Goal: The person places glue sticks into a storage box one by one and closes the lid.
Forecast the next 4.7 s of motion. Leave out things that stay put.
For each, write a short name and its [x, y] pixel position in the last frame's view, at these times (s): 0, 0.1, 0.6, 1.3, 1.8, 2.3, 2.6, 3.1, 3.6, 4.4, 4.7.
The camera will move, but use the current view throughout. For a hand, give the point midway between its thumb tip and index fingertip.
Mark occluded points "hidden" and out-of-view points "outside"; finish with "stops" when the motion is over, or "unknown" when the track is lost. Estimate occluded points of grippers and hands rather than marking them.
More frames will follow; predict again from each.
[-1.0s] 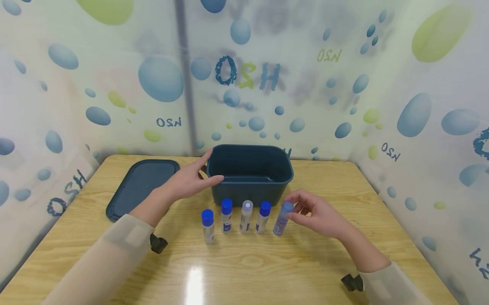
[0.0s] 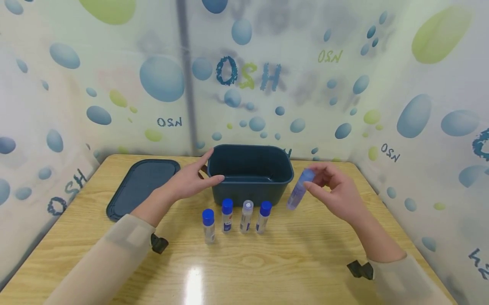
light blue and purple glue stick: [300, 189] [301, 184] [290, 162] [263, 159] [246, 159] [240, 160] [237, 161] [234, 166] stops
right hand: [302, 179] [304, 172] [291, 150] [261, 146] [242, 148] [236, 150] [233, 152] [231, 157] [227, 158] [228, 156] [229, 151]

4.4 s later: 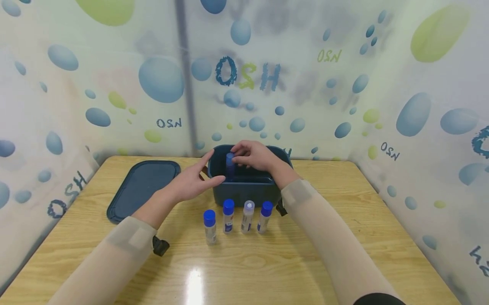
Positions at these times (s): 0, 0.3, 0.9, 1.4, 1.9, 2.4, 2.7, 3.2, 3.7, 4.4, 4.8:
white glue stick with blue cap: [264, 218] [264, 218] [264, 218] [264, 218] [264, 218] [264, 218] [264, 218] [265, 218] [269, 215] [276, 198] [276, 177]
right hand: [228, 157] [229, 152] [238, 140] [256, 163] [263, 191] [262, 207] [262, 209] [263, 210] [267, 207] [275, 188] [276, 165]

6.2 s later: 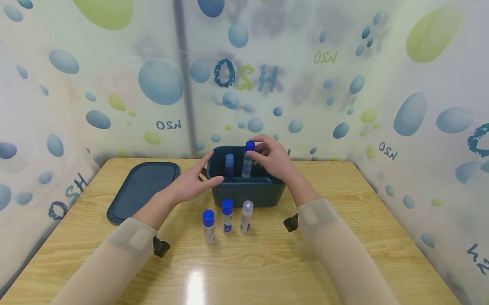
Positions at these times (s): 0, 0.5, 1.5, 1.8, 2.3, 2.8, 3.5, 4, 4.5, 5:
white glue stick with blue cap: [248, 159] [245, 165] stops
right hand: [244, 147] [240, 153] [239, 160] [239, 160] [238, 159] [243, 144] [248, 161] [247, 185] [245, 204] [243, 210]

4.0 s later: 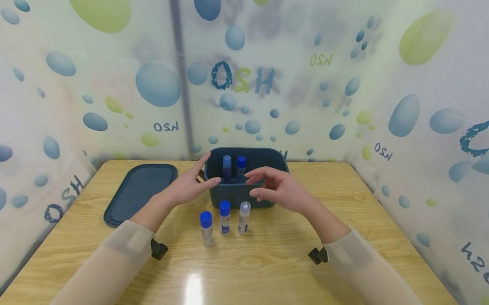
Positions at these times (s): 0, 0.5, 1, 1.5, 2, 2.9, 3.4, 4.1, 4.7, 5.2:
white glue stick with clear cap: [244, 218] [244, 218] [244, 218] [244, 218] [244, 219] [255, 210] [265, 201] [277, 173] [279, 154] [267, 158]
right hand: [244, 186] [242, 204] [240, 211] [240, 212] [240, 212] [252, 202] [263, 192] [278, 160] [279, 142] [266, 147]

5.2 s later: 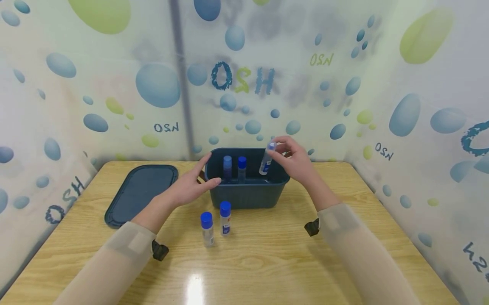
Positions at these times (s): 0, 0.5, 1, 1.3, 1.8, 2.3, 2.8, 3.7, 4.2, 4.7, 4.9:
white glue stick with clear cap: [267, 158] [260, 160] [260, 163] [259, 167] stops
right hand: [266, 147] [258, 148] [256, 151] [255, 156] [255, 159] [256, 161] [255, 161] [255, 159] [257, 155] [260, 147] [260, 149]

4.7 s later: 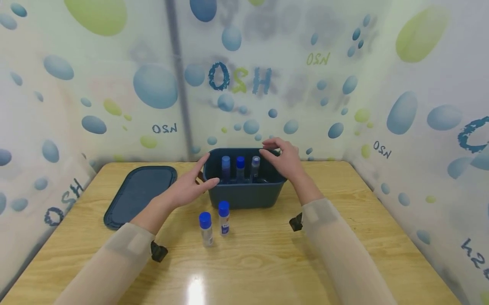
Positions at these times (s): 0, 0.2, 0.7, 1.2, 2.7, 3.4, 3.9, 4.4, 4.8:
white glue stick with blue cap and label: [224, 218] [224, 218] [224, 218] [224, 218] [225, 219] [229, 207] [236, 189] [245, 160] [246, 158]
right hand: [258, 147] [258, 149] [249, 171] [232, 198] [219, 211] [225, 199] [231, 177] [244, 147] [242, 145]

